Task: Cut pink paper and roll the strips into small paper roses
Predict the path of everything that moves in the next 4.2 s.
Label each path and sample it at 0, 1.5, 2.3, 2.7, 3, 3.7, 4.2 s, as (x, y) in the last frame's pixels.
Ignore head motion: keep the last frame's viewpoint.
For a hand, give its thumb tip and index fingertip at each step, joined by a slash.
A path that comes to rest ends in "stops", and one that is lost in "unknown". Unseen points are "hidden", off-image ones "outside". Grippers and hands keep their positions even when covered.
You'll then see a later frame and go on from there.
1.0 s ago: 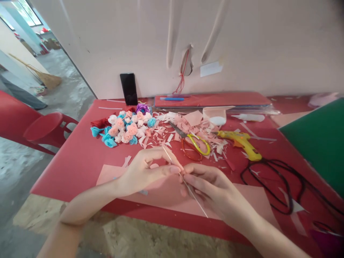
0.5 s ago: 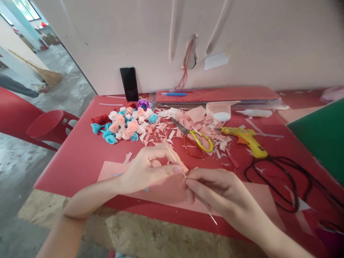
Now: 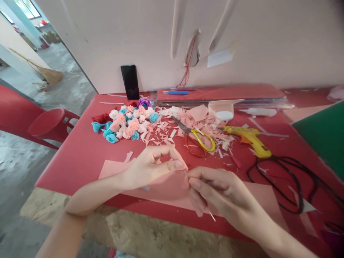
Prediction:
thin pink stem stick: (192, 184) (173, 166) (172, 182) stops
left hand: (187, 165)/(179, 173) (146, 159)/(150, 159) (140, 167)/(145, 168) (141, 167)/(145, 167) (143, 166)/(146, 167) (150, 184)/(147, 166) (151, 181)/(147, 167)
right hand: (185, 178)/(189, 196) (173, 169)/(172, 179) (167, 178)/(166, 185) (167, 178)/(167, 186) (167, 179)/(168, 189) stops

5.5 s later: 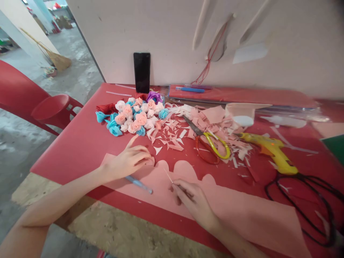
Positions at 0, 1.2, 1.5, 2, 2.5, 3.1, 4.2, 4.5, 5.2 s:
thin pink stem stick: (176, 186) (178, 188) (178, 187) (197, 174) (202, 171) (200, 175) (206, 174) (209, 180) (208, 182)
pink paper petal: (150, 162) (149, 163) (149, 162) (185, 160) (193, 163) (193, 163) (199, 167) (201, 172) (200, 174)
left hand: (147, 159)/(149, 162) (147, 159)/(150, 159) (147, 158)/(149, 158) (184, 167)/(193, 163) (190, 163)/(195, 160) (190, 164)/(199, 159) (193, 162)/(196, 154) (192, 168)/(196, 172) (197, 173)/(201, 179)
right hand: (173, 184)/(171, 194) (173, 184)/(171, 193) (173, 184)/(170, 191) (207, 179)/(193, 178) (209, 177)/(196, 166) (205, 178)/(194, 170) (204, 171)/(203, 180) (203, 178)/(204, 185) (201, 180)/(201, 186)

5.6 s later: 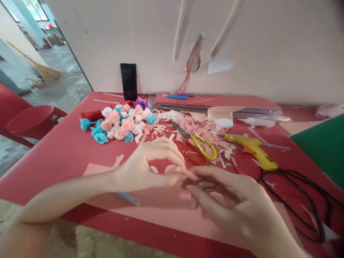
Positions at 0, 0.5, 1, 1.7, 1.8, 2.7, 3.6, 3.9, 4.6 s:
thin pink stem stick: (203, 187) (208, 186) (194, 184) (193, 181) (194, 182) (194, 184) (194, 183) (194, 181) (196, 181)
pink paper petal: (187, 173) (190, 172) (192, 179) (189, 176) (190, 176) (186, 180) (189, 180) (190, 177) (190, 175)
left hand: (184, 176)/(187, 179) (178, 164)/(171, 167) (188, 178)/(188, 184) (181, 172)/(181, 176) (182, 172)/(184, 175) (189, 183)/(184, 188) (191, 177)/(183, 186) (190, 174)/(184, 185) (187, 171)/(186, 180)
right hand: (187, 184)/(184, 181) (189, 174)/(192, 189) (184, 186)/(197, 199) (197, 182)/(193, 194) (196, 182)/(192, 195) (183, 184)/(193, 203) (194, 183)/(193, 197) (193, 183)/(191, 192) (190, 179)/(186, 190)

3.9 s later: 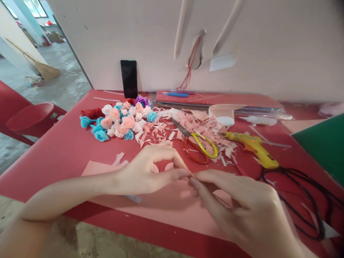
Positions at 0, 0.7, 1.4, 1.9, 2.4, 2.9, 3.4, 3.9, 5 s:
thin pink stem stick: (195, 178) (196, 178) (207, 183) (213, 196) (213, 197) (213, 199) (212, 195) (213, 197) (210, 193)
left hand: (191, 171)/(184, 182) (188, 168)/(187, 177) (189, 175)/(191, 176) (183, 177)/(185, 177) (186, 174)/(183, 177) (190, 175)/(189, 179) (190, 172)/(179, 174) (187, 173)/(179, 172) (189, 176)/(186, 178)
right hand: (194, 180)/(192, 189) (190, 176)/(187, 187) (189, 177)/(193, 197) (199, 180)/(188, 183) (200, 182)/(188, 185) (189, 181)/(190, 198) (190, 185)/(182, 190) (194, 183)/(185, 193) (191, 177)/(184, 190)

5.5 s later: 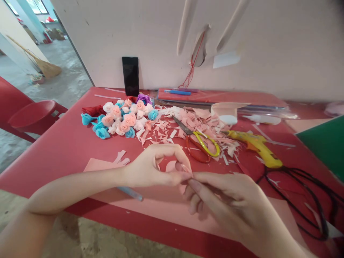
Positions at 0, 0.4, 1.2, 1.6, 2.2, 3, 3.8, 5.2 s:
thin pink stem stick: (214, 193) (196, 182) (194, 181) (213, 184) (213, 184) (196, 180) (199, 171) (194, 174)
pink paper petal: (185, 170) (188, 173) (184, 176) (186, 171) (187, 170) (188, 173) (190, 163) (183, 166)
left hand: (192, 178)/(184, 177) (192, 177)/(186, 183) (186, 176)/(181, 179) (191, 170)/(184, 177) (192, 171)/(182, 176) (193, 172)/(179, 179) (185, 162)/(189, 172) (185, 168)/(183, 171)
right hand: (187, 180)/(187, 205) (183, 186)/(186, 208) (191, 183)/(190, 202) (192, 175)/(193, 198) (192, 175)/(190, 196) unknown

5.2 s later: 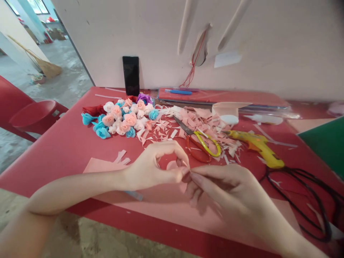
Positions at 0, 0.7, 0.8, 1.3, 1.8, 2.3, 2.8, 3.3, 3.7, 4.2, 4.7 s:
thin pink stem stick: (195, 174) (219, 211) (221, 214) (179, 209) (178, 208) (178, 208) (178, 206) (207, 194) (213, 195) stops
pink paper petal: (184, 166) (185, 173) (183, 171) (155, 186) (155, 186) (155, 186) (157, 183) hidden hidden hidden hidden
pink paper petal: hidden hidden hidden hidden hidden hidden (139, 162) (191, 163) (203, 167) stops
left hand: (186, 168)/(184, 171) (182, 168)/(182, 172) (176, 154)/(175, 157) (140, 165)/(145, 164) (140, 167)/(141, 170) (140, 163)/(140, 167) (138, 156)/(139, 157) (189, 154)/(191, 149) (203, 167)/(212, 158) (201, 165)/(213, 171) (206, 170)/(211, 175)
right hand: (187, 176)/(185, 192) (185, 179)/(188, 197) (183, 180)/(188, 200) (158, 192)/(163, 205) (157, 192)/(162, 205) (157, 192)/(161, 204) (158, 189)/(164, 203) (197, 174)/(193, 190) (203, 171)/(203, 196) (204, 170)/(199, 190) (203, 169)/(202, 193)

